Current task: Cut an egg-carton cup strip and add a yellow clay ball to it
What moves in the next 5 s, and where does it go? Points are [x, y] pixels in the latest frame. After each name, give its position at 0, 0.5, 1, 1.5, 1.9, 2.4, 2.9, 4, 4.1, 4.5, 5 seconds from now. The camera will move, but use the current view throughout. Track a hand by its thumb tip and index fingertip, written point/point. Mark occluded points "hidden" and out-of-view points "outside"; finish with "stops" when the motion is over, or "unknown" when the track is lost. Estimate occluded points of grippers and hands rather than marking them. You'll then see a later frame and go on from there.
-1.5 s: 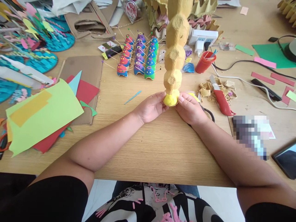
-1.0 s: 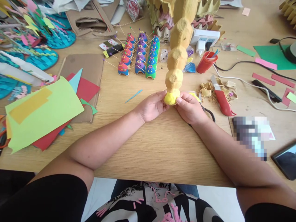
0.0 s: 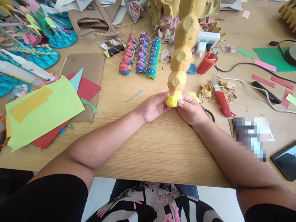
yellow egg-carton strip with yellow clay tip: [181, 60] [179, 59] [179, 59] [177, 59] [177, 59] [178, 59] [185, 59] [193, 66] stops
left hand: [172, 92]/[172, 96] [172, 92]/[172, 96] [172, 92]/[171, 96] [172, 90]/[171, 95] [171, 88]/[172, 94] [171, 88]/[172, 93] [171, 88]/[172, 97] [178, 96]/[173, 100] [178, 96]/[173, 101] [175, 91]/[172, 100] [175, 91]/[173, 99]
right hand: [178, 100]/[176, 103] [181, 96]/[177, 104] [178, 97]/[176, 103] [178, 100]/[175, 101] [172, 103]/[173, 101] [172, 102]/[174, 101] [180, 97]/[175, 102] [180, 90]/[178, 89] stops

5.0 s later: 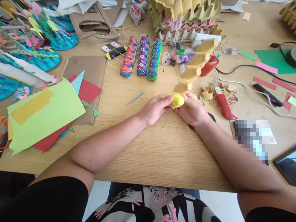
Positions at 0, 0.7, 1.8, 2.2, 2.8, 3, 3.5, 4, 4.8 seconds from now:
left hand: [176, 95]/[174, 102] [178, 96]/[174, 102] [179, 101]/[179, 101] [178, 100]/[176, 99] [181, 104]/[177, 97] [181, 105]/[175, 97] [181, 105]/[175, 97] [181, 103]/[174, 98] [180, 102]/[175, 98]

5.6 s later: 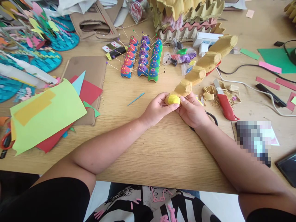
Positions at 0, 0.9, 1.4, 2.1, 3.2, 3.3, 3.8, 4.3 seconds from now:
yellow egg-carton strip with yellow clay tip: [198, 73] [204, 73] [206, 74] [209, 75] stops
left hand: [180, 103]/[174, 99] [182, 107]/[174, 101] [182, 108]/[175, 101] [182, 110]/[176, 102] [182, 110]/[176, 103] stops
right hand: [179, 97]/[179, 92] [179, 98]/[177, 101] [180, 99]/[176, 102] [180, 100]/[178, 103] [180, 101]/[177, 105] [178, 103]/[177, 105] [180, 100]/[179, 104] [177, 103]/[177, 101]

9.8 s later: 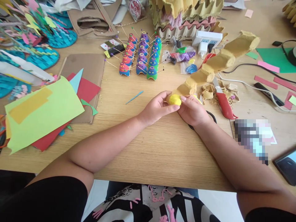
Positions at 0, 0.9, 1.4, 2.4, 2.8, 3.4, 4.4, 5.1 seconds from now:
yellow egg-carton strip with yellow clay tip: [206, 72] [190, 65] [180, 60] [185, 56] [183, 57] [177, 64] [177, 67] [174, 63]
left hand: [181, 104]/[177, 98] [174, 95]/[175, 100] [172, 92]/[174, 98] [172, 88]/[173, 99] [172, 88]/[172, 97] [174, 89]/[172, 98] [173, 87]/[172, 96] [174, 89]/[173, 98]
right hand: [179, 95]/[177, 100] [182, 94]/[178, 90] [182, 94]/[177, 99] [182, 95]/[181, 101] [182, 95]/[179, 101] [182, 96]/[180, 101] [177, 98]/[179, 104] [173, 101]/[178, 102]

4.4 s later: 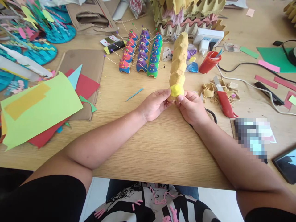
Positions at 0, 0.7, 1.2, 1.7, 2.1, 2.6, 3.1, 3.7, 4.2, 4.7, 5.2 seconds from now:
yellow egg-carton strip with yellow clay tip: [179, 64] [176, 59] [179, 61] [181, 57] [182, 56] [183, 57] [191, 40] [189, 53] [188, 54] [184, 53] [181, 48]
left hand: [174, 84]/[173, 93] [176, 86]/[173, 95] [175, 89]/[173, 98] [177, 93]/[174, 99] [179, 96]/[173, 101] [179, 96]/[171, 98] [184, 90]/[175, 93] [180, 91]/[175, 94] [179, 89]/[175, 93] [179, 89]/[172, 93] [170, 79]/[166, 93]
right hand: [178, 95]/[180, 101] [174, 98]/[179, 100] [186, 90]/[178, 96] [186, 91]/[179, 97] [185, 87]/[177, 92] [182, 85]/[178, 91] [185, 75]/[182, 77] [186, 78]/[180, 81] [183, 80]/[179, 87] [182, 81]/[177, 88] [183, 81]/[173, 89]

